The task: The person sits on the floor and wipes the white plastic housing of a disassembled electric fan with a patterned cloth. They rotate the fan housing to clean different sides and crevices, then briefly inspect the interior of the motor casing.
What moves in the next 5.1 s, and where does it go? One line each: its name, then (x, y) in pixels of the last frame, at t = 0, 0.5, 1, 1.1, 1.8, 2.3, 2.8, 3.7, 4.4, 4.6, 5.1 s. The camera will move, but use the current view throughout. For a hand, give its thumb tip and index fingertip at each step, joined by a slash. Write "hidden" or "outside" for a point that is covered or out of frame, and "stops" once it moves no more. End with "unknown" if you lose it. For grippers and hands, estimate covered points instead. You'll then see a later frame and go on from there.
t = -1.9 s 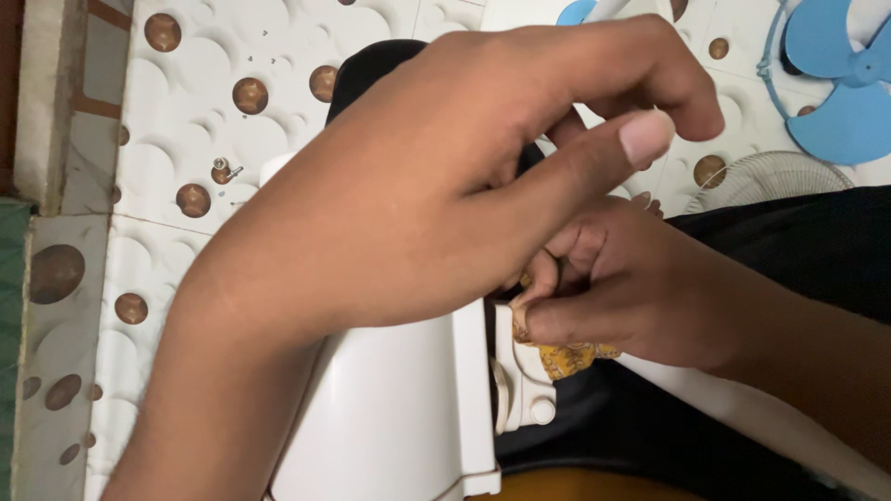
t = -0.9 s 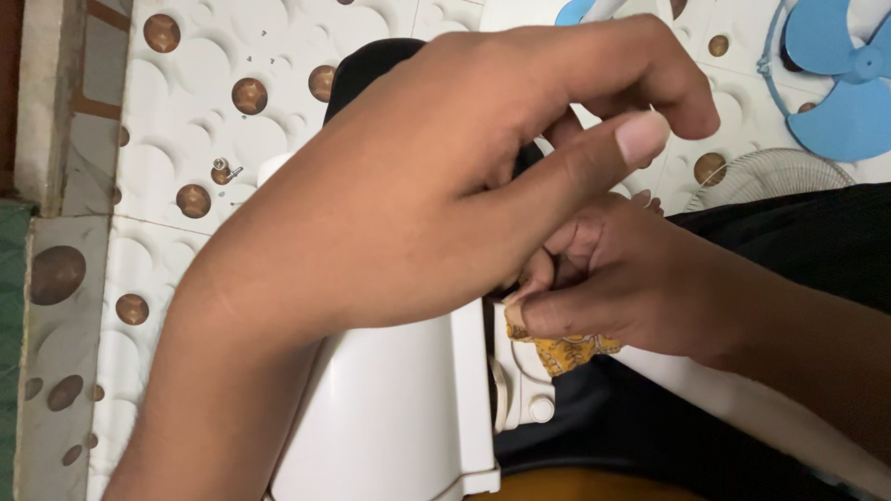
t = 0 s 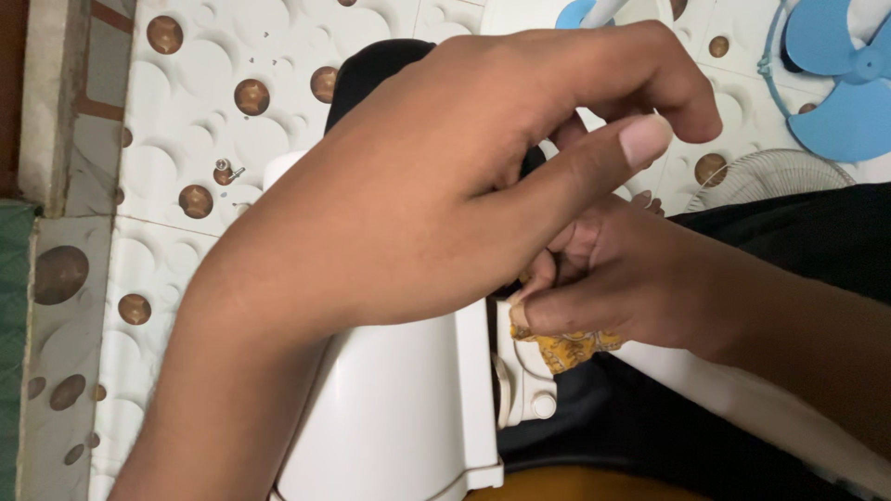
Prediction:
yellow patterned cloth: (568, 349) (562, 352) (569, 351) (574, 348) (557, 364) (558, 368) (555, 353) (560, 361) (570, 371) (562, 362) (567, 368)
left hand: (619, 130)/(669, 132) (619, 134)/(669, 135) (590, 136)/(653, 132) (584, 137)/(651, 132) (587, 140)/(642, 131) (619, 141)/(651, 133) (629, 138)/(655, 126) (636, 141)/(660, 117) (641, 130)/(668, 124) (625, 143)/(660, 127) (624, 142)/(654, 124)
right hand: (519, 324)/(548, 303) (513, 325)/(546, 305) (529, 324)/(553, 301) (532, 326)/(550, 304) (526, 347)/(538, 335) (512, 334)/(539, 324) (510, 324)/(524, 311) (500, 321)/(548, 350) (514, 333)/(552, 346) (507, 323)/(572, 350) (513, 339)/(546, 353)

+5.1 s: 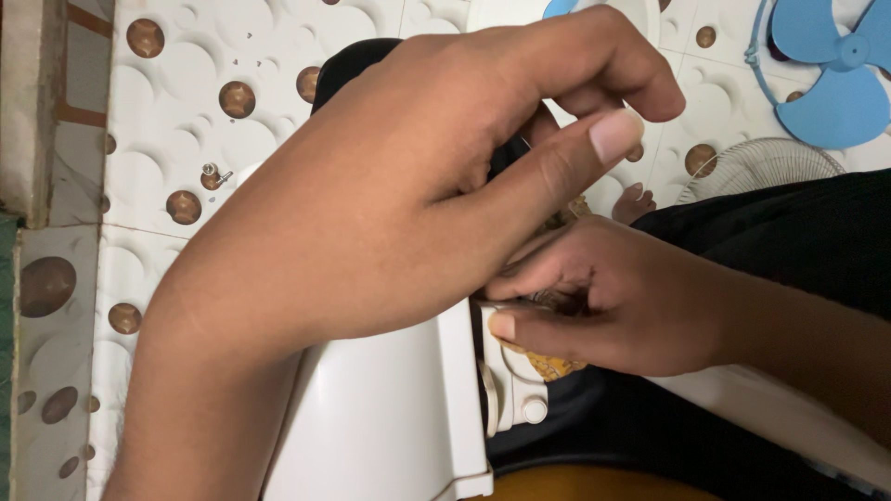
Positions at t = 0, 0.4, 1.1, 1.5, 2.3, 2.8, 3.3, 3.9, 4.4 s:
left hand: (594, 134)/(626, 116) (602, 141)/(625, 120) (594, 138)/(622, 121) (603, 133)/(636, 115) (608, 130)/(641, 111) (602, 131)/(648, 109) (608, 141)/(635, 121) (608, 135)/(642, 113) (610, 127)/(633, 116)
right hand: (498, 337)/(532, 350) (498, 311)/(567, 338) (498, 338)/(529, 351) (502, 338)/(533, 349) (496, 334)/(536, 349) (500, 334)/(517, 347) (497, 310)/(555, 340) (504, 307)/(577, 332) (512, 312)/(487, 326)

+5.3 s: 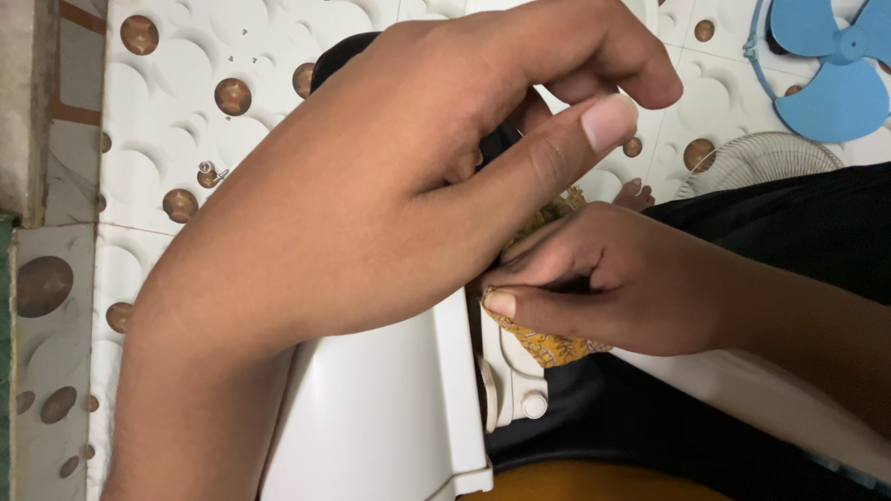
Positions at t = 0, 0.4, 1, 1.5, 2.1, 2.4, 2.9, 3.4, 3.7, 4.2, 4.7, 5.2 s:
yellow patterned cloth: (554, 347) (544, 347) (545, 345) (542, 345) (546, 351) (545, 355) (549, 358) (545, 363) (544, 355) stops
white fan motor housing: (374, 384) (370, 384) (373, 383) (370, 384) (378, 383) (380, 384) (382, 383) (380, 383) (381, 383) (387, 384) stops
left hand: (592, 115)/(623, 115) (596, 111)/(623, 96) (586, 112)/(622, 101) (607, 109)/(627, 96) (621, 109)/(632, 108) (618, 113)/(634, 106) (624, 109)/(636, 109) (626, 110)/(646, 106) (628, 116)/(637, 108) (632, 122)/(641, 111) stops
right hand: (499, 309)/(579, 336) (497, 307)/(580, 329) (498, 305)/(587, 324) (499, 310)/(569, 332) (506, 323)/(496, 325) (499, 326)/(489, 321) (503, 327)/(486, 314) (504, 342)/(476, 313) (500, 325)/(493, 318) (505, 325)/(491, 319) (510, 321)/(503, 319) (508, 325)/(488, 316)

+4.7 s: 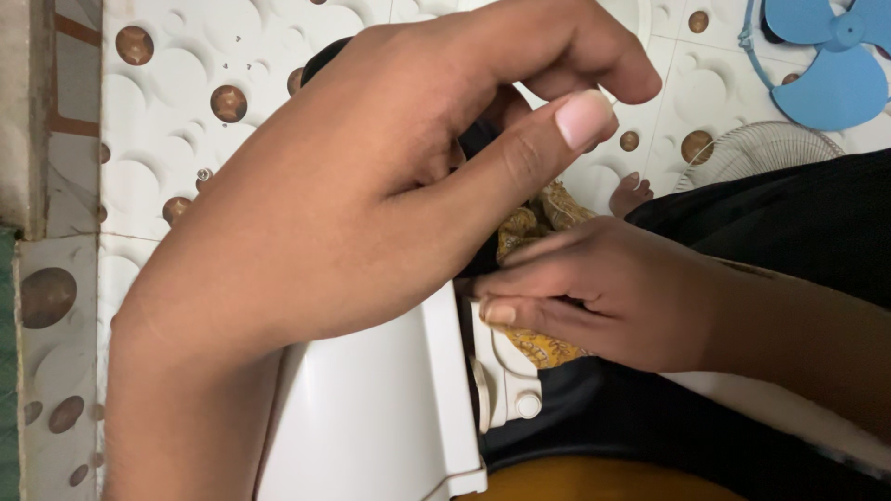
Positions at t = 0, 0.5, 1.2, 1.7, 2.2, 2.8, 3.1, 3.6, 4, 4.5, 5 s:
left hand: (600, 107)/(619, 95) (599, 106)/(614, 95) (598, 109)/(615, 101) (594, 106)/(611, 96) (601, 94)/(617, 87) (597, 93)/(620, 88) (607, 92)/(623, 88) (598, 100)/(618, 99) (605, 97)/(626, 91) (601, 95)/(620, 98) (600, 87)/(619, 95)
right hand: (501, 317)/(496, 316) (499, 322)/(481, 313) (498, 334)/(464, 306) (495, 320)/(487, 315) (500, 311)/(489, 310) (497, 314)/(481, 302) (501, 330)/(473, 303) (493, 336)/(471, 306) (501, 319)/(482, 305) (503, 329)/(487, 307) (493, 306)/(523, 321)

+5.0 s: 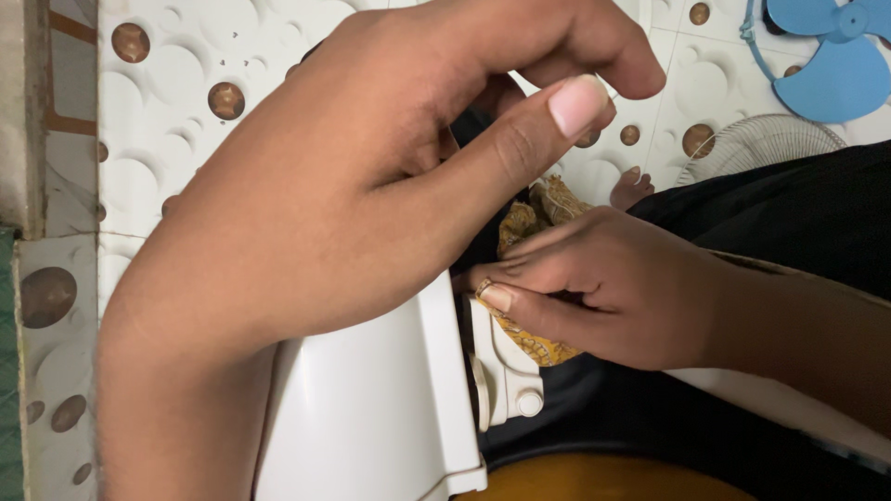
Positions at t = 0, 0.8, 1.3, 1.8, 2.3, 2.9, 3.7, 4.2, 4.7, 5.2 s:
yellow patterned cloth: (542, 345) (534, 351) (533, 356) (529, 350) (528, 355) (530, 354) (527, 353) (537, 356) (529, 377) (535, 374)
white fan motor housing: (363, 379) (356, 377) (355, 380) (358, 380) (358, 382) (362, 380) (370, 378) (367, 387) (345, 428) (370, 464)
left hand: (603, 89)/(622, 96) (585, 90)/(609, 95) (582, 95)/(608, 95) (587, 105)/(615, 91) (586, 107)/(605, 96) (580, 113)/(600, 106) (594, 111)/(612, 103) (589, 115)/(610, 104) (587, 123)/(610, 112) (603, 148)/(609, 134)
right hand: (494, 309)/(524, 324) (482, 312)/(533, 329) (478, 316)/(533, 334) (480, 324)/(521, 343) (480, 324)/(515, 345) (485, 320)/(516, 345) (481, 322)/(512, 344) (493, 317)/(549, 346) (481, 338)/(475, 334) (480, 342)/(519, 346)

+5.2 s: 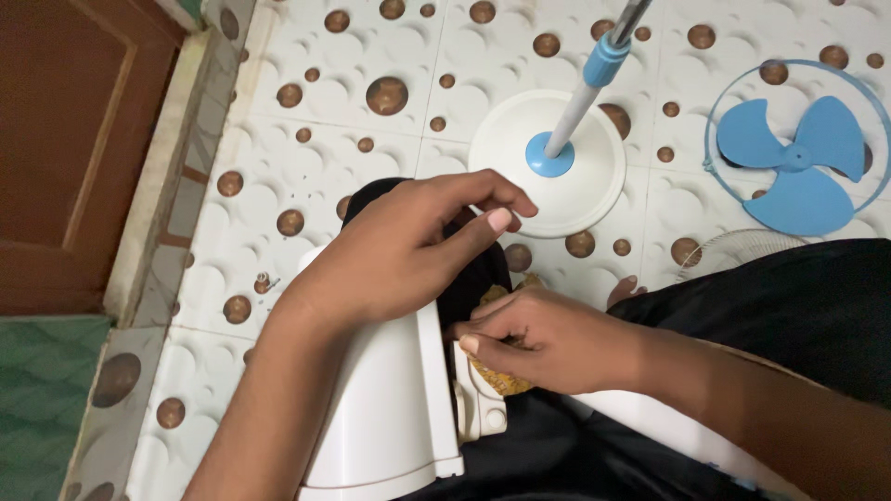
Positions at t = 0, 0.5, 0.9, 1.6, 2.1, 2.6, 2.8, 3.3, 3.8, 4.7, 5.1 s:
yellow patterned cloth: (504, 379) (502, 376) (500, 373) (500, 371) (505, 387) (504, 368) (500, 350) (531, 297) (524, 288) (530, 290) (533, 291)
white fan motor housing: (383, 388) (383, 385) (383, 375) (387, 373) (390, 377) (389, 374) (390, 374) (400, 415) (387, 366) (344, 376) (347, 358)
white fan neck column: (657, 424) (657, 424) (657, 424) (657, 424) (657, 424) (657, 424) (657, 424) (619, 404) (612, 373) (614, 390) (630, 387)
left hand: (507, 218)/(522, 214) (506, 220)/(520, 216) (505, 215)/(521, 214) (502, 219)/(518, 216) (509, 221)/(525, 217) (508, 215)/(520, 207) (504, 201)/(519, 200) (411, 183)/(410, 172) (375, 219)/(378, 209) (335, 375)/(384, 388) (314, 367)/(380, 381)
right hand: (464, 349)/(496, 362) (464, 348)/(492, 359) (465, 344)/(486, 358) (464, 343)/(494, 353) (470, 352)/(464, 348) (467, 337)/(497, 348) (478, 300)/(480, 328) (490, 294)/(509, 304) (493, 311)/(513, 283) (535, 398)/(507, 328) (527, 327)/(516, 279)

